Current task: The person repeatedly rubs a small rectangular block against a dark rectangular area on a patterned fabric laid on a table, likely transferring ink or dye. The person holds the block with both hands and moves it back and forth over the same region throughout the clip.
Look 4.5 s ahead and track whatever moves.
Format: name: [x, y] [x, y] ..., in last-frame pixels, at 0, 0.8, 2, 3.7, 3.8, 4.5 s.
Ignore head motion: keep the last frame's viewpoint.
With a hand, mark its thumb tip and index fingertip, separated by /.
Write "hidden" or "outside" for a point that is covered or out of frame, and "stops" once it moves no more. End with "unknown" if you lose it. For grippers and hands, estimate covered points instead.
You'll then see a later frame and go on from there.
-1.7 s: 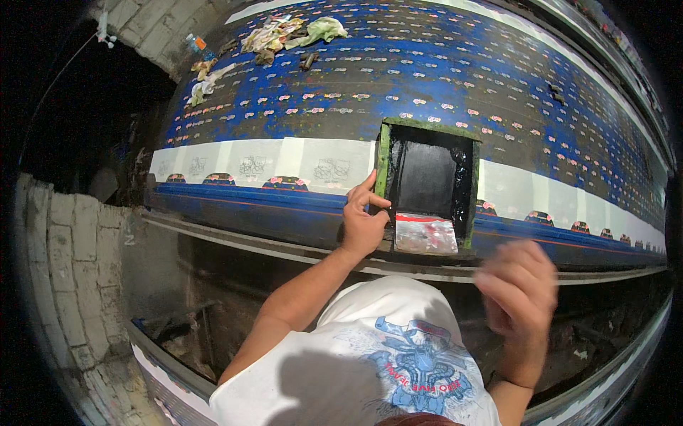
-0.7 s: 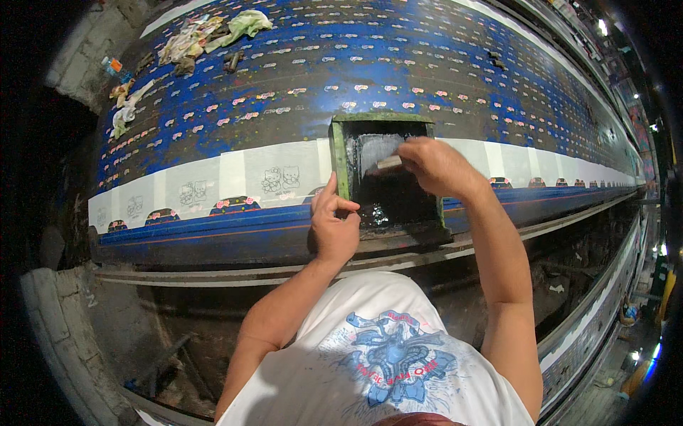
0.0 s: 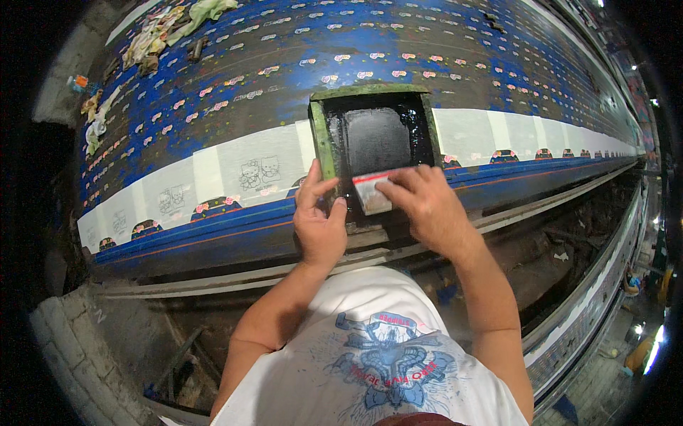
green-edged printing screen frame: [377, 154] [436, 145] [469, 148] [520, 147] stops
small squeegee with red stripe: [382, 191] [433, 203] [455, 108] [520, 185] [520, 184] [508, 109]
left hand: [341, 201]/[336, 182] [396, 192]/[403, 185] [436, 175]/[437, 158] [497, 174]/[502, 165] [497, 175]/[501, 166] [497, 170]/[498, 156]
right hand: [403, 202]/[385, 184] [466, 221]/[461, 201] [485, 117]/[471, 106] [541, 196]/[542, 183] [541, 196]/[542, 182] [534, 119]/[524, 107]

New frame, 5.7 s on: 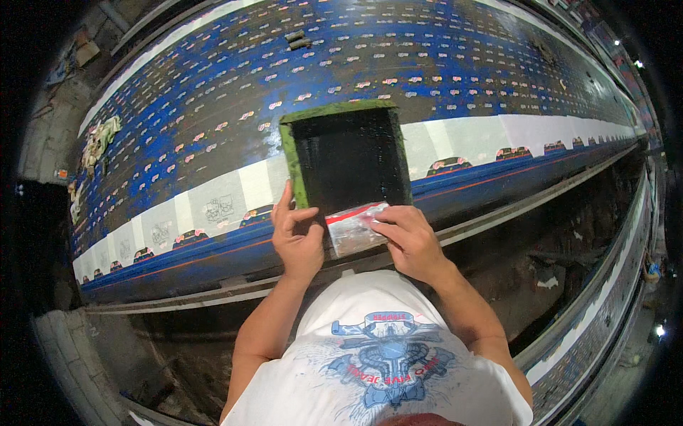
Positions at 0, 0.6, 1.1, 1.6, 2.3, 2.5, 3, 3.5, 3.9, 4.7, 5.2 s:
green-edged printing screen frame: [347, 173] [404, 165] [404, 166] [403, 166] [416, 156] [453, 149] [470, 151] [472, 151] [472, 153] [487, 144] [529, 141]
small squeegee with red stripe: [357, 229] [419, 210] [407, 161] [401, 157] [429, 205] [464, 196] [495, 185] [483, 154] [472, 127] [501, 185] [539, 173]
left hand: [314, 224]/[315, 214] [370, 204]/[373, 194] [373, 202]/[373, 188] [375, 205]/[370, 183] [382, 206]/[384, 192] [419, 193]/[425, 181] [446, 185]/[447, 172] [448, 185]/[450, 175] [450, 188]/[452, 179] [463, 182]/[468, 178] [510, 168]/[515, 164]
right hand: [389, 237]/[373, 223] [437, 220]/[427, 206] [432, 159]/[413, 153] [427, 163]/[404, 152] [455, 213]/[442, 198] [485, 204]/[475, 190] [509, 195]/[504, 184] [499, 153]/[488, 150] [488, 132]/[473, 125] [516, 194]/[509, 179] [550, 181]/[545, 168]

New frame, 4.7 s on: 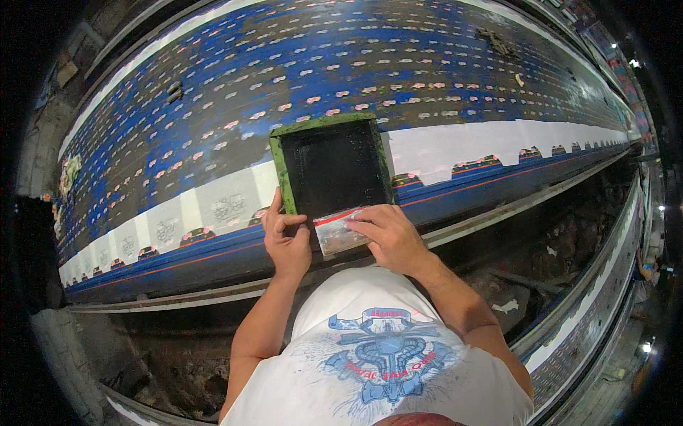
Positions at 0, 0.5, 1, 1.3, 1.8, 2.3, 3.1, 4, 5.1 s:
green-edged printing screen frame: [333, 179] [421, 164] [434, 161] [433, 159] [434, 160] [433, 163] [446, 154] [502, 149] [503, 144]
small squeegee with red stripe: [343, 231] [432, 207] [447, 201] [447, 195] [445, 197] [424, 132] [457, 199] [517, 182] [514, 175]
left hand: [302, 226]/[303, 222] [390, 201]/[394, 196] [405, 199]/[409, 192] [405, 197]/[409, 191] [408, 196]/[410, 190] [404, 195]/[406, 183] [416, 196]/[418, 185] [483, 177]/[487, 167] [488, 175]/[491, 168]
right hand: [374, 240]/[353, 225] [455, 215]/[442, 201] [467, 209]/[456, 196] [471, 199]/[463, 185] [467, 199]/[453, 190] [444, 133]/[426, 126] [476, 208]/[466, 193] [525, 187]/[519, 180] [527, 178]/[516, 169]

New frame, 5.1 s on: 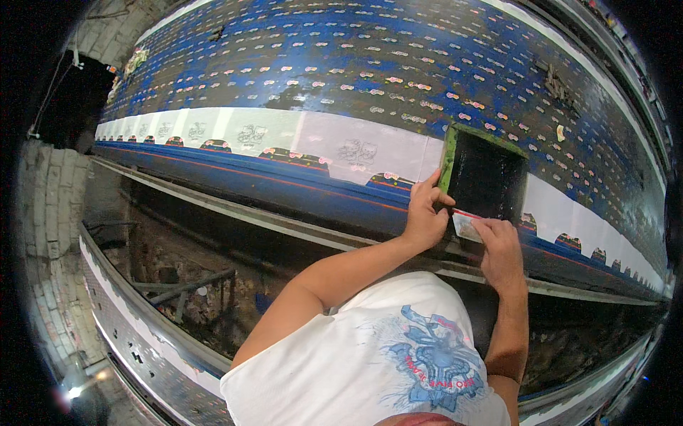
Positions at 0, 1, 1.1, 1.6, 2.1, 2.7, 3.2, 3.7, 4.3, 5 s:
green-edged printing screen frame: [481, 186] [482, 189] [483, 188] [481, 189] [494, 193] [545, 218] [547, 213] [549, 214] [549, 217] [588, 240]
small squeegee with red stripe: [471, 227] [469, 236] [470, 235] [468, 235] [483, 241] [545, 256] [548, 242] [552, 204] [544, 256] [582, 271]
left hand: [443, 212]/[448, 205] [443, 205]/[448, 179] [444, 205]/[448, 177] [444, 209]/[446, 177] [447, 213]/[457, 201] [512, 233]/[520, 225] [513, 232]/[521, 214] [517, 230]/[525, 210] [511, 235]/[521, 220] [559, 252]/[567, 243]
right hand: [489, 242]/[476, 222] [482, 257]/[477, 232] [483, 257]/[478, 232] [481, 259]/[476, 232] [494, 259]/[492, 245] [550, 271]/[551, 259] [561, 246]/[555, 238] [566, 215]/[559, 201] [552, 270]/[552, 255] [585, 282]/[587, 272]

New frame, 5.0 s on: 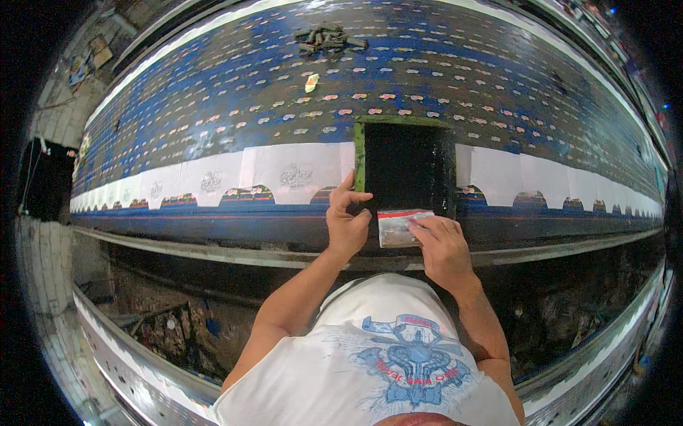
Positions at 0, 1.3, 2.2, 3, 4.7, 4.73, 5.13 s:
green-edged printing screen frame: [406, 181] [411, 182] [474, 178] [492, 183] [552, 192] [553, 192] [546, 188]
small squeegee with red stripe: [403, 228] [407, 176] [475, 226] [503, 205] [555, 229] [557, 228] [556, 220]
left hand: [364, 213]/[369, 198] [374, 216]/[377, 211] [433, 211]/[438, 207] [459, 211]/[464, 205] [523, 215]/[529, 214] stops
right hand: [424, 242]/[414, 227] [431, 184]/[411, 171] [490, 242]/[485, 223] [518, 207]/[510, 202] [562, 239]/[560, 227] [563, 238]/[561, 227] [565, 223]/[560, 215]

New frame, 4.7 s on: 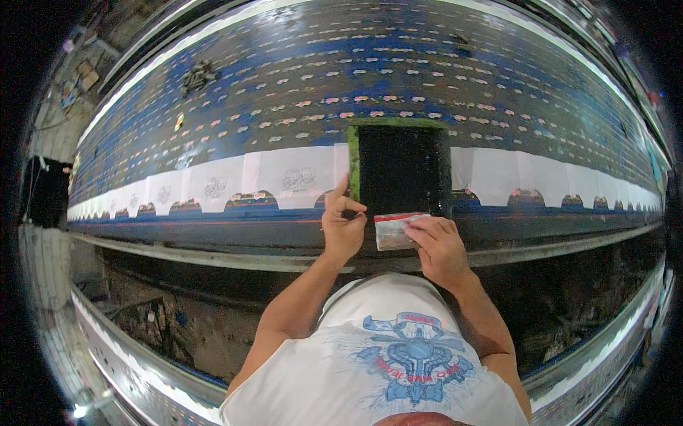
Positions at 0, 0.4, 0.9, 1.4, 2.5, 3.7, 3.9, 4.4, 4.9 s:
green-edged printing screen frame: [400, 182] [404, 178] [404, 181] [402, 180] [487, 180] [492, 178] [490, 178] [537, 181] [545, 184]
small squeegee with red stripe: [401, 231] [404, 219] [398, 136] [397, 220] [494, 223] [495, 219] [491, 220] [540, 222] [553, 220]
left hand: [359, 213]/[359, 212] [365, 210]/[365, 206] [367, 213]/[368, 209] [366, 215]/[368, 210] [453, 208]/[457, 205] [463, 210]/[467, 208] [458, 208]/[462, 206] [505, 206]/[512, 205] [521, 207]/[526, 205]
right hand: [419, 244]/[407, 229] [425, 224]/[412, 212] [417, 141]/[399, 132] [418, 231]/[399, 215] [504, 233]/[499, 220] [509, 227]/[497, 212] [506, 233]/[498, 215] [550, 233]/[547, 219] [560, 227]/[557, 215]

